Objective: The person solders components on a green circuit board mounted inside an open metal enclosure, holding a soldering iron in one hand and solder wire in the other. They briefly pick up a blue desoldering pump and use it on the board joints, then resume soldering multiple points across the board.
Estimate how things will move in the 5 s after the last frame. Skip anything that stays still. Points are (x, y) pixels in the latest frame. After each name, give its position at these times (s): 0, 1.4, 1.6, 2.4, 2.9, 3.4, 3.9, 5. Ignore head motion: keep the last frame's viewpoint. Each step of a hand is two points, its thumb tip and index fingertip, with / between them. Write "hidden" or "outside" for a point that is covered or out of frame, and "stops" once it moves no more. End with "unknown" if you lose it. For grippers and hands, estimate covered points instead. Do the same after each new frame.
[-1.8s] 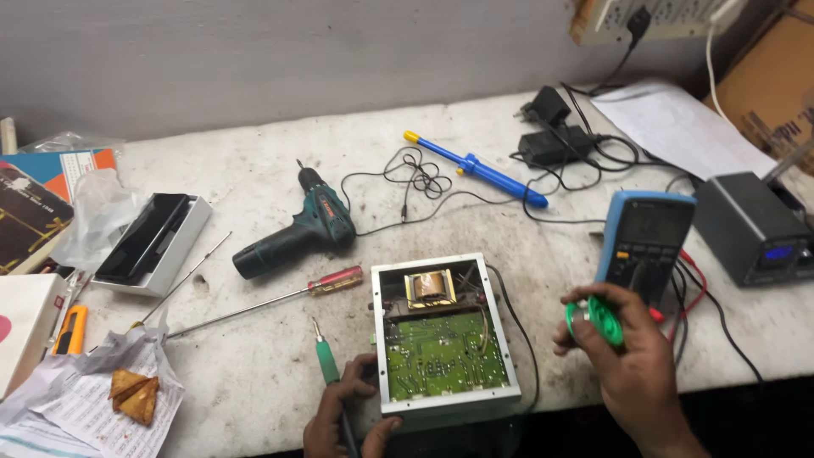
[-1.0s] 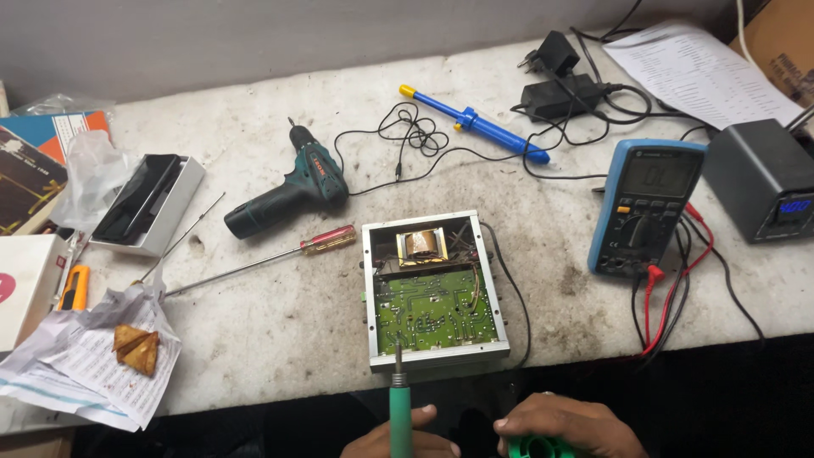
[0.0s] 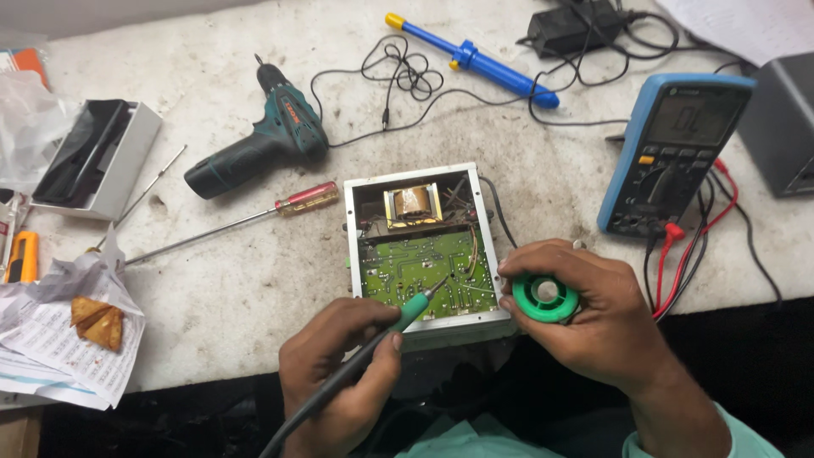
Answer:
green solder wire spool: (546, 295) (535, 298) (535, 297) (531, 294) (530, 290) (530, 288) (530, 285) (521, 285)
left hand: (403, 339)/(403, 312) (407, 344)/(410, 322) (409, 340)/(410, 319) (405, 331)/(408, 313) (405, 331)/(407, 313) (401, 328)/(403, 310) (398, 327)/(401, 310) (379, 325)/(380, 308)
right hand: (512, 311)/(511, 273) (511, 308)/(500, 278) (513, 306)/(502, 276) (508, 304)/(496, 274) (511, 300)/(499, 270) (507, 302)/(496, 268) (505, 295)/(498, 267) (503, 293)/(496, 265)

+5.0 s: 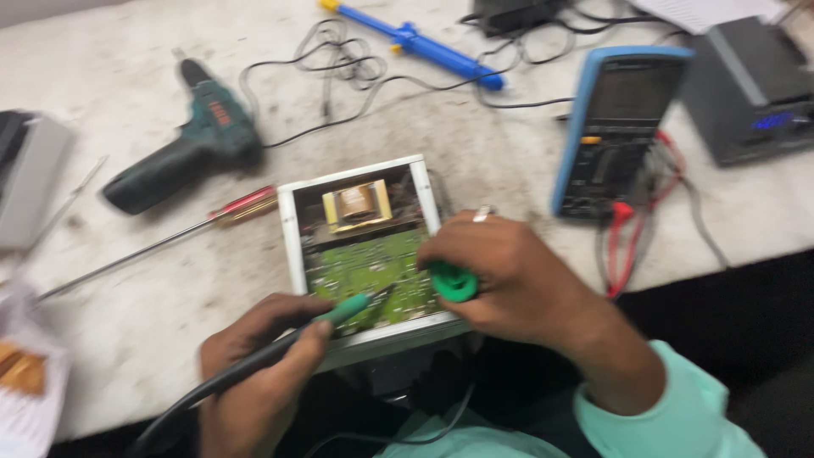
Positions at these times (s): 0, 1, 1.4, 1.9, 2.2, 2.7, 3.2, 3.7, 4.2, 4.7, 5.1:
green solder wire spool: (453, 280) (459, 277) (461, 278) (461, 278) (460, 279) (461, 281) (471, 280) (483, 281) (473, 284) (481, 280) (476, 285)
right hand: (437, 288)/(426, 262) (438, 291)/(428, 263) (441, 292)/(429, 266) (440, 291)/(430, 267) (440, 290)/(429, 266) (439, 291)/(428, 266) (444, 294)/(438, 267) (451, 292)/(451, 270) (449, 297)/(439, 271) (442, 295)/(446, 271) (446, 296)/(439, 274)

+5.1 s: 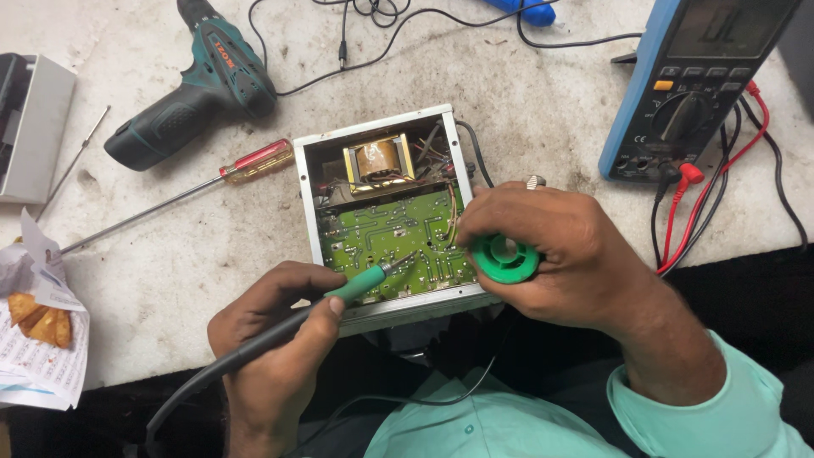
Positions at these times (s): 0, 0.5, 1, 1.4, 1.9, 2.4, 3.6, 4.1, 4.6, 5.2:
green solder wire spool: (506, 254) (494, 257) (490, 256) (484, 257) (494, 257) (490, 258) (485, 256) (497, 250) (494, 249) (470, 248)
left hand: (334, 304)/(334, 280) (345, 303)/(347, 282) (346, 302)/(348, 281) (344, 302)/(349, 280) (345, 303)/(349, 278) (343, 306)/(345, 282) (346, 306)/(350, 281) (346, 305)/(351, 283) (341, 305)/(345, 283) (341, 303)/(340, 282)
right hand: (471, 266)/(464, 241) (463, 270)/(455, 243) (459, 270)/(453, 241) (456, 267)/(448, 239) (460, 270)/(459, 246) (459, 270)/(452, 239) (457, 272)/(450, 242) (457, 269)/(458, 243) (457, 266)/(457, 243) (443, 260)/(437, 234)

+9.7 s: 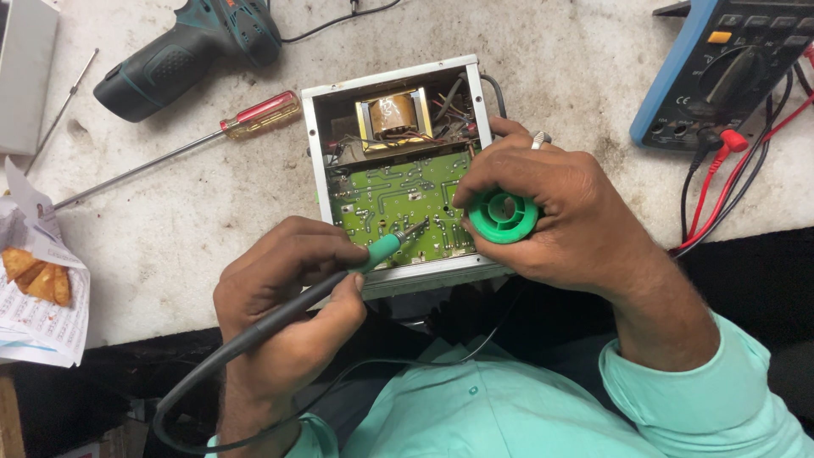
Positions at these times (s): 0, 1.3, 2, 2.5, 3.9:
soldering iron with green grip: (375, 254) (364, 245) (361, 238) (359, 240) (365, 248)
green solder wire spool: (504, 214) (499, 214) (495, 216) (502, 216) (484, 221)
left hand: (353, 281)/(358, 255) (342, 260)/(348, 236) (337, 248)/(345, 226) (335, 256)/(338, 231) (342, 264)/(348, 240)
right hand: (469, 234)/(466, 206) (460, 229)/(461, 205) (458, 231)/(459, 207) (463, 231)/(464, 206) (456, 241)/(446, 213)

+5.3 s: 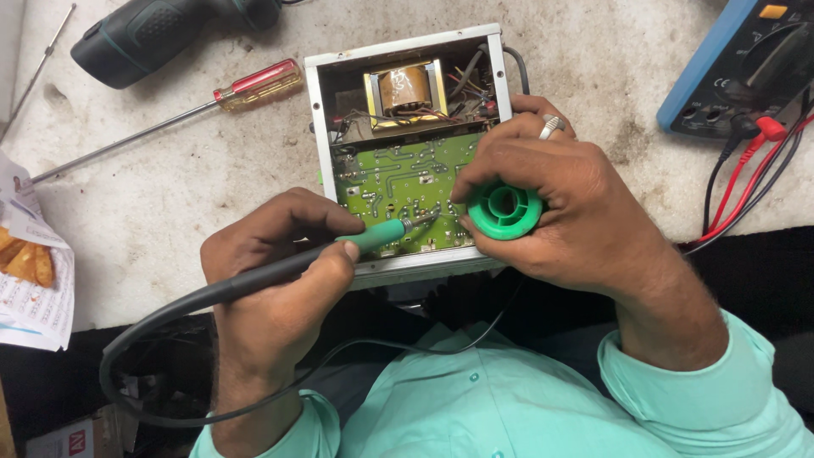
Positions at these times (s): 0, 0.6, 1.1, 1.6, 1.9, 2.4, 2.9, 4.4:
soldering iron with green grip: (373, 238) (376, 241) (383, 248) (377, 260) (431, 330) (323, 248) (365, 261) (360, 247)
green solder wire spool: (505, 209) (497, 209) (564, 221) (572, 305) (527, 369) (588, 269) (544, 213) (534, 209)
left hand: (344, 252)/(352, 229) (349, 257)/(356, 233) (362, 267)/(362, 245) (396, 327)/(371, 279) (460, 393)/(465, 371) (341, 298)/(305, 229) (351, 280)/(340, 258) (339, 267)/(332, 243)
right hand: (468, 230)/(464, 206) (464, 233)/(457, 202) (500, 244)/(512, 200) (531, 341)/(549, 268) (501, 404)/(509, 347) (509, 290)/(522, 257) (486, 230)/(491, 196) (477, 225)/(484, 197)

